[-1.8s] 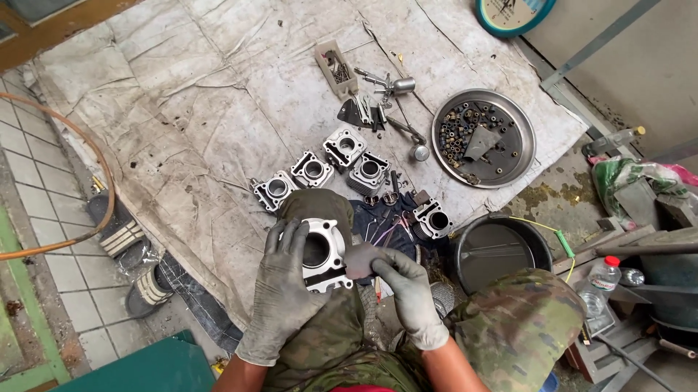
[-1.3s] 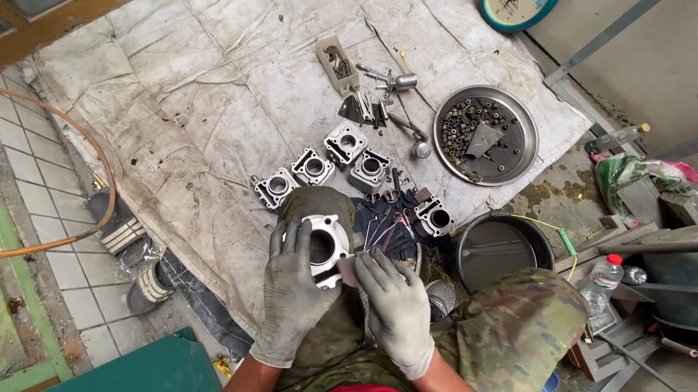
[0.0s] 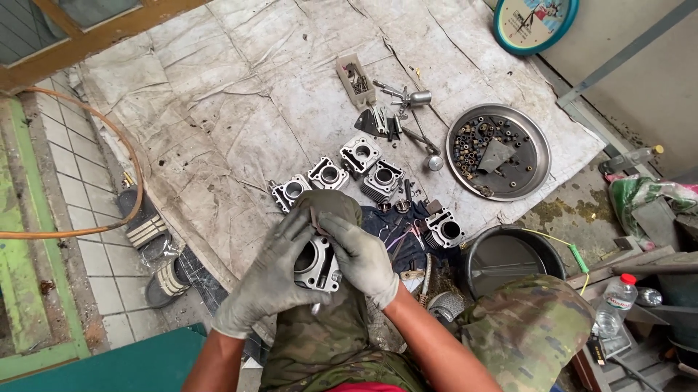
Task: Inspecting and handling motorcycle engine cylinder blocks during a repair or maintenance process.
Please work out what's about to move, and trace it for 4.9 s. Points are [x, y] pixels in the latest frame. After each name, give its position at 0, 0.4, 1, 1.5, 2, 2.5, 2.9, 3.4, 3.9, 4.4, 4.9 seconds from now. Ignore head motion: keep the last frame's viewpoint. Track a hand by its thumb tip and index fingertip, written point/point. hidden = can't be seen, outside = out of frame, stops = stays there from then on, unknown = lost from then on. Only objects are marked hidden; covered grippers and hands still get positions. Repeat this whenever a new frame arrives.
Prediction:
silver engine cylinder block: [314, 262] [321, 258] [328, 255] stops
small piece of sandpaper: [317, 220] [337, 249] hidden hidden hidden hidden hidden hidden [340, 237] [343, 229] [343, 231]
left hand: [333, 301]/[318, 221] [337, 291]/[319, 229] [339, 285]/[328, 231] [335, 280]/[328, 229] [339, 281]/[327, 224] [342, 280]/[323, 225] stops
right hand: [336, 243]/[324, 219] [352, 276]/[337, 240] [320, 305]/[338, 250] [323, 317]/[339, 258] [321, 285]/[342, 236] [322, 288]/[335, 240] [376, 291]/[362, 259] [364, 259]/[344, 222] [359, 246]/[336, 228] [361, 243]/[347, 222] [339, 285]/[342, 247]

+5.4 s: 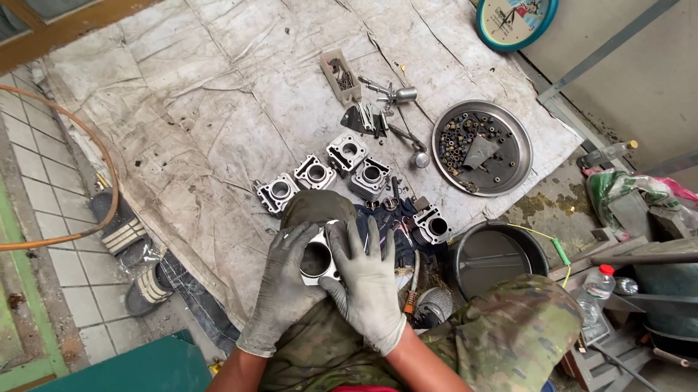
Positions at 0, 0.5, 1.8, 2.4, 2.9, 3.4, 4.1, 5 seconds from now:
right hand: [312, 284]/[328, 231] [317, 286]/[321, 230] [322, 293]/[330, 236] [318, 258]/[329, 208] [314, 280]/[319, 222] [319, 288]/[323, 228] [310, 272]/[310, 215] [311, 288]/[331, 231]

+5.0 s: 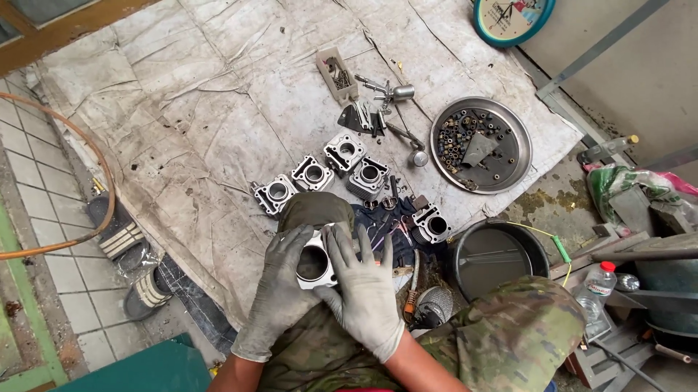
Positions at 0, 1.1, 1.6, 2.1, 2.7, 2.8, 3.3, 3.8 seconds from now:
silver engine cylinder block: [316, 261] [307, 263] [303, 261] [301, 259] [300, 260] [300, 260] [307, 264] [321, 263]
left hand: [335, 292]/[310, 230] [331, 284]/[303, 228] [431, 343]/[428, 338] [397, 324]/[385, 317] [390, 319]/[379, 305] [402, 325]/[392, 310] [390, 343]/[389, 319] [334, 294]/[311, 229]
right hand: [309, 293]/[327, 235] [330, 271]/[312, 233] [342, 262]/[308, 234] [328, 258]/[307, 230] [331, 265]/[305, 229] [336, 274]/[305, 228] [327, 267]/[315, 230] [327, 315]/[336, 262]

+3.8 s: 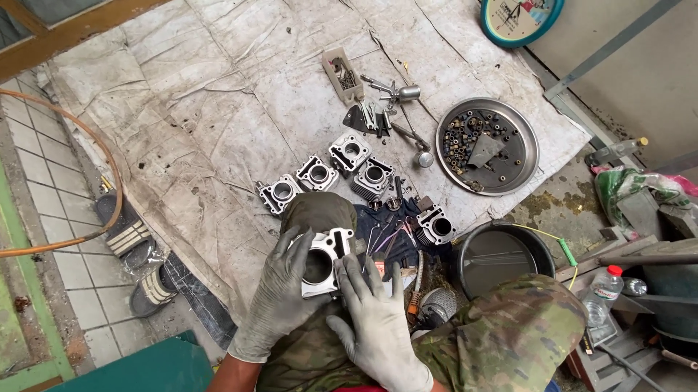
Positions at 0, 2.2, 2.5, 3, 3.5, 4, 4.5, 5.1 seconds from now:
left hand: [335, 294]/[313, 228] outside/[272, 213] [323, 330]/[278, 220] [339, 288]/[323, 235] [331, 283]/[309, 233] stops
right hand: [328, 315]/[337, 261] [313, 286]/[328, 229] [311, 286]/[325, 230] [323, 322]/[342, 259] [312, 311]/[328, 245] [309, 287]/[327, 228] [310, 272]/[327, 215] [317, 330]/[329, 261]

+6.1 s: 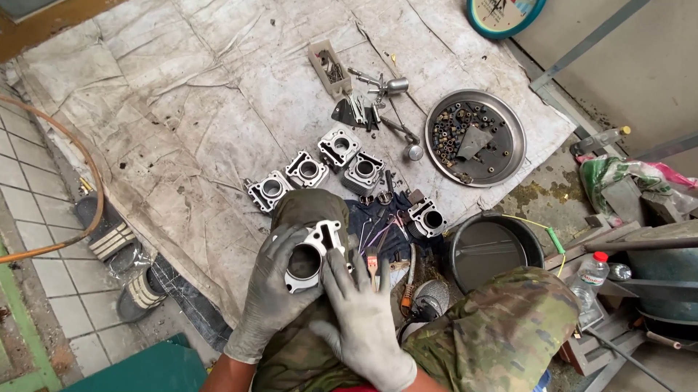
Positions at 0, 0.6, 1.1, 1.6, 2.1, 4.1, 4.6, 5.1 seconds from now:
small piece of sandpaper: hidden [323, 223] [327, 224] hidden hidden hidden hidden [438, 390]
right hand: [311, 326]/[321, 262] [308, 281]/[314, 225] [305, 284]/[314, 224] [306, 285]/[314, 225] [315, 313]/[326, 254] unknown

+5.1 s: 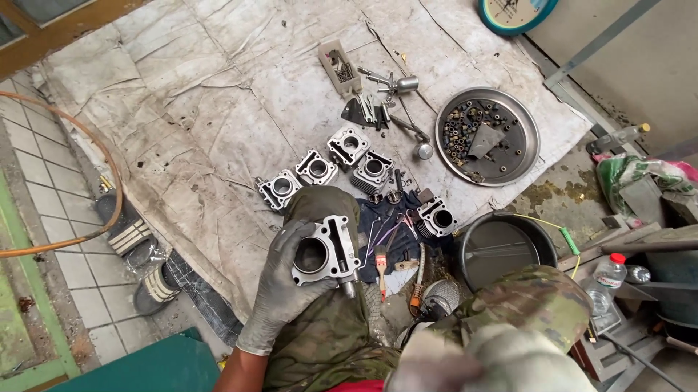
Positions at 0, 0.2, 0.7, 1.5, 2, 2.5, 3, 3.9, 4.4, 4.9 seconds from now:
small piece of sandpaper: [442, 372] [378, 282] [351, 260] [351, 246] [349, 241] [347, 236] [345, 266] [328, 219] hidden hidden
left hand: [335, 278]/[311, 229] [335, 277]/[310, 226] [339, 272]/[315, 227] [343, 282]/[317, 228] [336, 273]/[320, 228] [337, 272]/[313, 226] [335, 276]/[310, 226] [337, 278]/[319, 227] [317, 288]/[276, 233] [335, 268]/[314, 216]
right hand: [438, 352]/[446, 309] [391, 311]/[391, 282] [345, 298]/[344, 261] [321, 294]/[338, 243] [324, 292]/[341, 236] [336, 261]/[345, 225] [336, 306]/[346, 261] [324, 250]/[331, 211] [341, 255]/[347, 229] [371, 269]/[367, 249]

